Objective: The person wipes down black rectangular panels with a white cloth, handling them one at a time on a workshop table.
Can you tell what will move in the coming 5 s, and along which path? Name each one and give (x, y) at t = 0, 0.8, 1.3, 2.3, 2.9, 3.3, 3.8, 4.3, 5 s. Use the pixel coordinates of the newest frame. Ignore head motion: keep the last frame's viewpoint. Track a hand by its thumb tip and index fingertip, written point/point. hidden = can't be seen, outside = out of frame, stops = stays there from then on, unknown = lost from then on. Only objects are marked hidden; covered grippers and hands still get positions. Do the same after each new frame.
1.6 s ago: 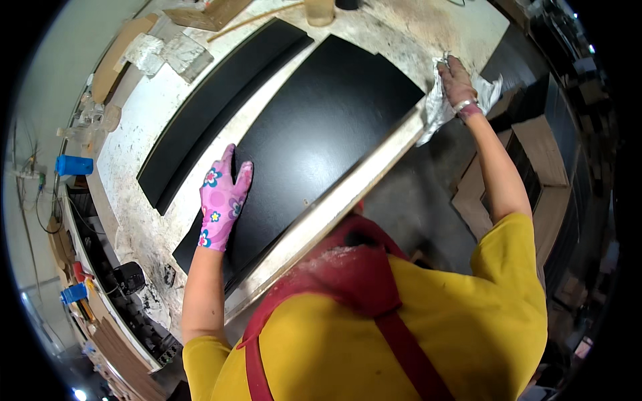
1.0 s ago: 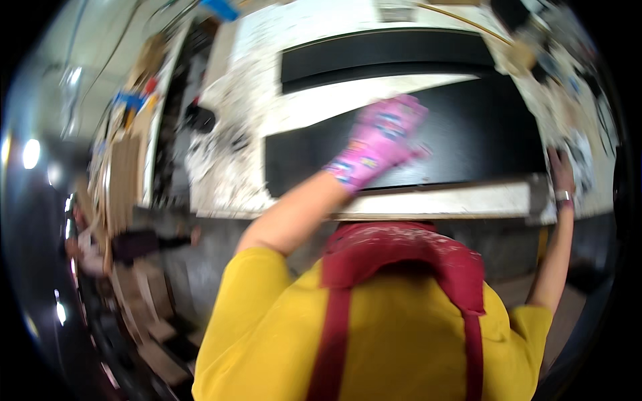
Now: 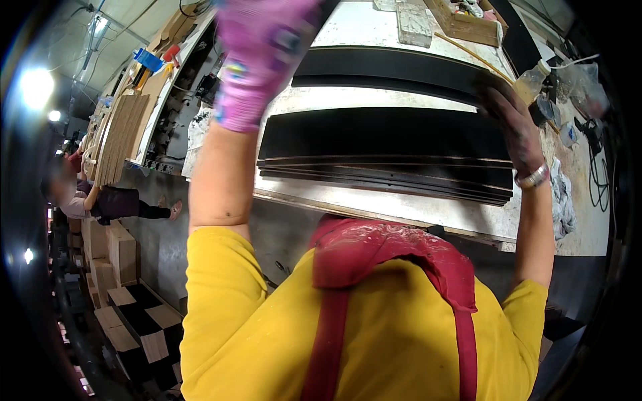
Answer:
white cloth: (562, 206) (562, 206) (562, 206) (562, 206) (562, 206) (562, 206) (555, 182) (556, 205) (539, 149)
black panel with gold stripe: (387, 146) (372, 135) (378, 152) (387, 192) (387, 192) (387, 192) (387, 192) (387, 192) hidden
black panel with gold stripe: (396, 64) (396, 64) (396, 64) (396, 64) (396, 79) (391, 98) (394, 169) stops
left hand: outside (355, 151)/(363, 162) (234, 135)/(231, 126) (237, 93)/(240, 99) (298, 63)/(287, 73) (245, 74)/(246, 75) (245, 128)/(239, 111) (386, 121)/(385, 111) (377, 120)/(376, 114)
right hand: (496, 90)/(477, 72) (435, 95)/(448, 103) (449, 113)/(452, 104) (516, 141)/(515, 136) (481, 92)/(496, 94) (508, 118)/(512, 117) (543, 190)/(556, 182) (566, 203)/(569, 200) (527, 173)/(529, 168)

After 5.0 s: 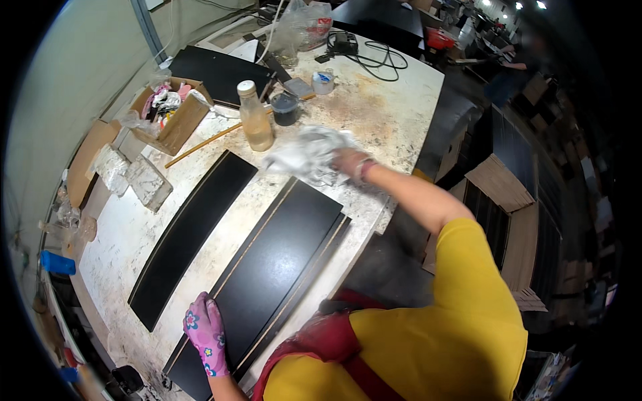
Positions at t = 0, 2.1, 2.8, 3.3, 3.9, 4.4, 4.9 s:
white cloth: (309, 155) (147, 373) (360, 115) (357, 161) stops
small dark pad: (167, 382) hidden (160, 380) (190, 323) (268, 200) (246, 234) (234, 245)
left hand: (208, 304)/(203, 296) (163, 375)/(156, 372) (170, 384)/(153, 375) (152, 348)/(135, 333) (267, 208)/(264, 190) (244, 246)/(241, 224) (231, 255)/(225, 233)
right hand: (326, 169)/(323, 161) (273, 229)/(251, 210) (377, 118)/(379, 109) (306, 198)/(318, 159) (298, 210)/(310, 182) (300, 207)/(312, 179) (267, 234)/(253, 205)

